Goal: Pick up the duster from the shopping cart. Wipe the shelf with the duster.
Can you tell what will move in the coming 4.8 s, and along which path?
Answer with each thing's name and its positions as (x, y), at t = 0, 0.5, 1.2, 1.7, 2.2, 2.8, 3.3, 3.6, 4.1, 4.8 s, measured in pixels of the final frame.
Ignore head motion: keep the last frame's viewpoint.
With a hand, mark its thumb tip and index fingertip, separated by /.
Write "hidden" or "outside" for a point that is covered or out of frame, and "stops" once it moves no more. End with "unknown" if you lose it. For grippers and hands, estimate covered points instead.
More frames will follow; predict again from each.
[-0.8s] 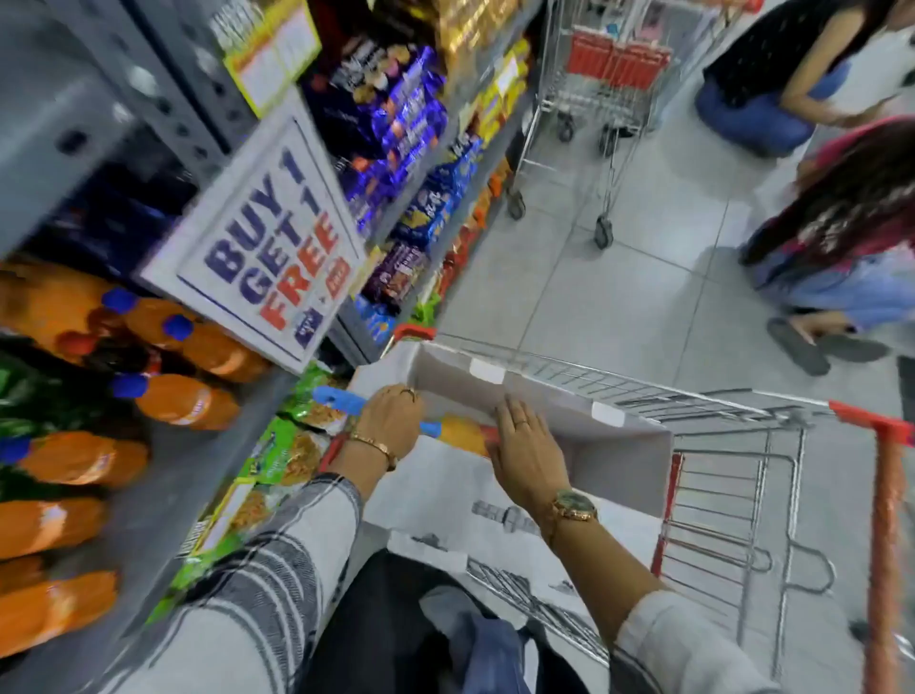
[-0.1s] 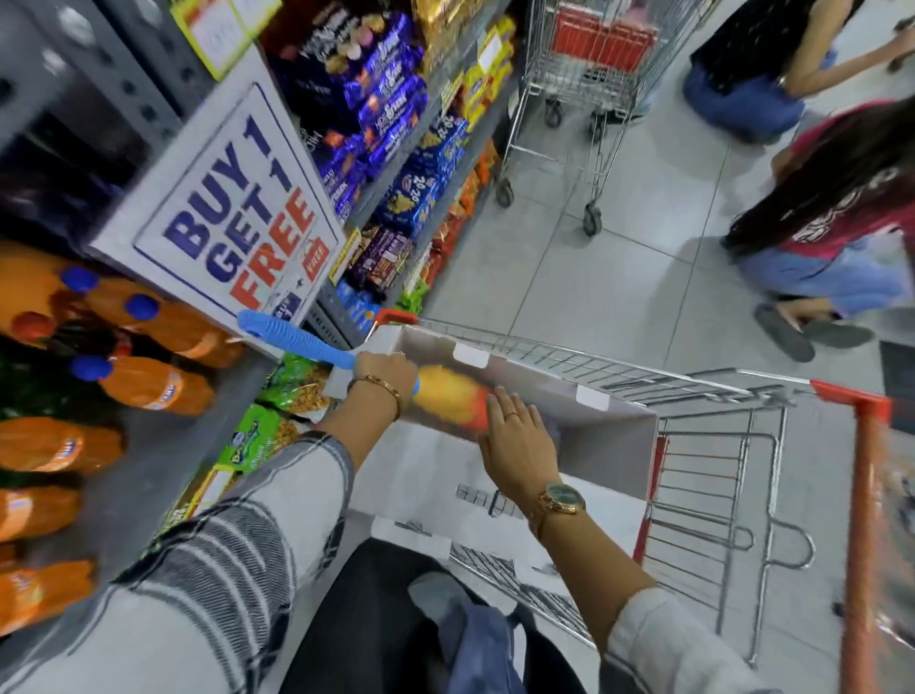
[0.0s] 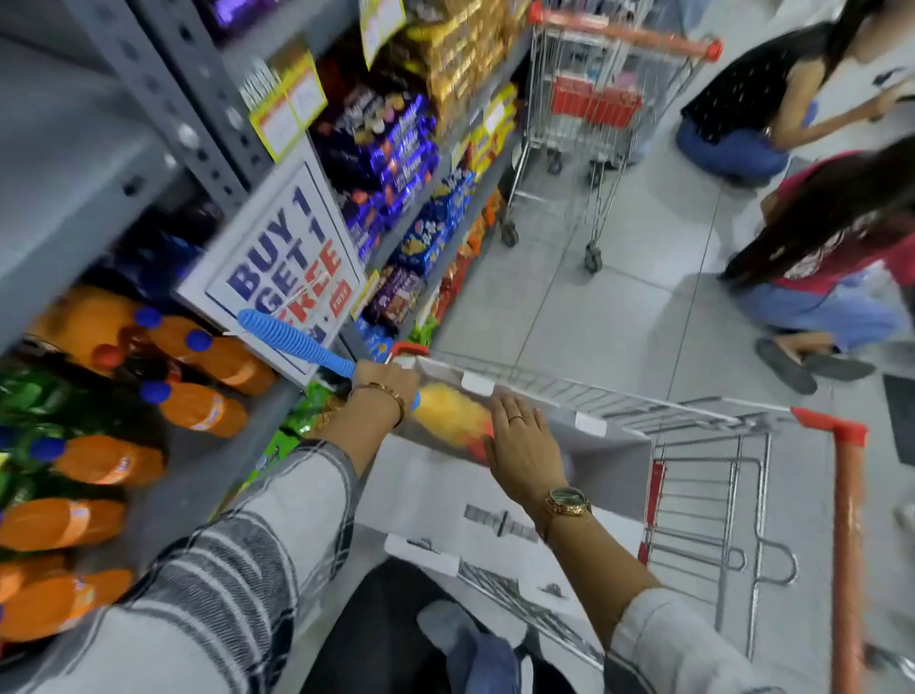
rainbow duster with blue handle: (446, 412) (361, 88) hidden hidden hidden hidden hidden hidden hidden hidden
left hand: (398, 390)/(401, 388) outside unknown
right hand: (486, 424)/(497, 386) (411, 62)/outside unknown

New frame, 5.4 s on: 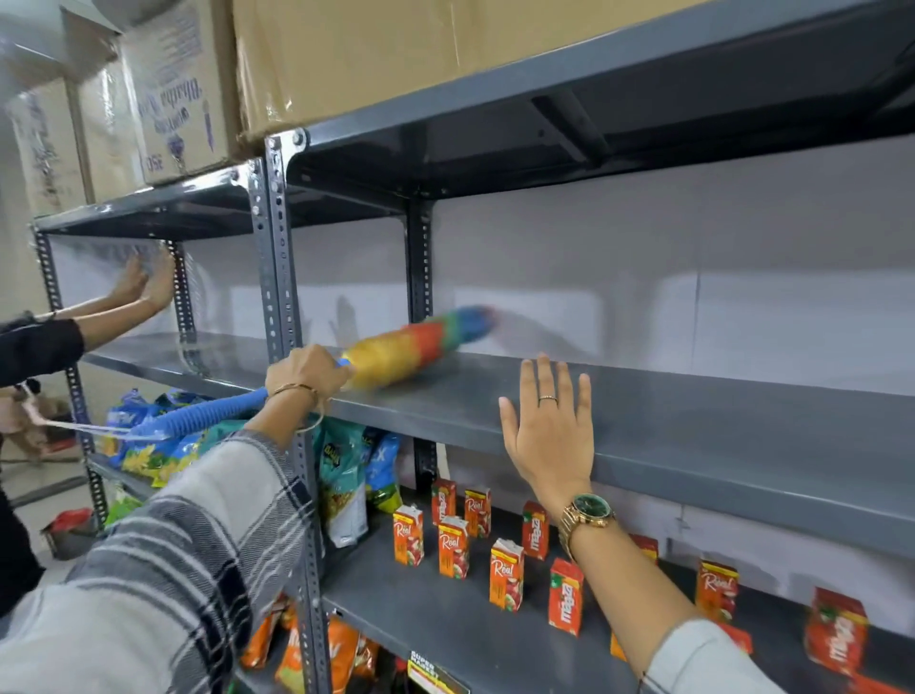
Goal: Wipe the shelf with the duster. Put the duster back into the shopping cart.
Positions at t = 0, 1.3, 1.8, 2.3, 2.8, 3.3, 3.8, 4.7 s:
rainbow duster with blue handle: (375, 361) (623, 385) outside outside outside outside hidden hidden
left hand: (346, 367)/(326, 377) (603, 379)/(573, 380) (864, 424)/(810, 420) outside/(858, 391) (769, 377)/(742, 361) outside unknown
right hand: (508, 404)/(536, 368) (745, 438)/(756, 406) outside outside outside unknown

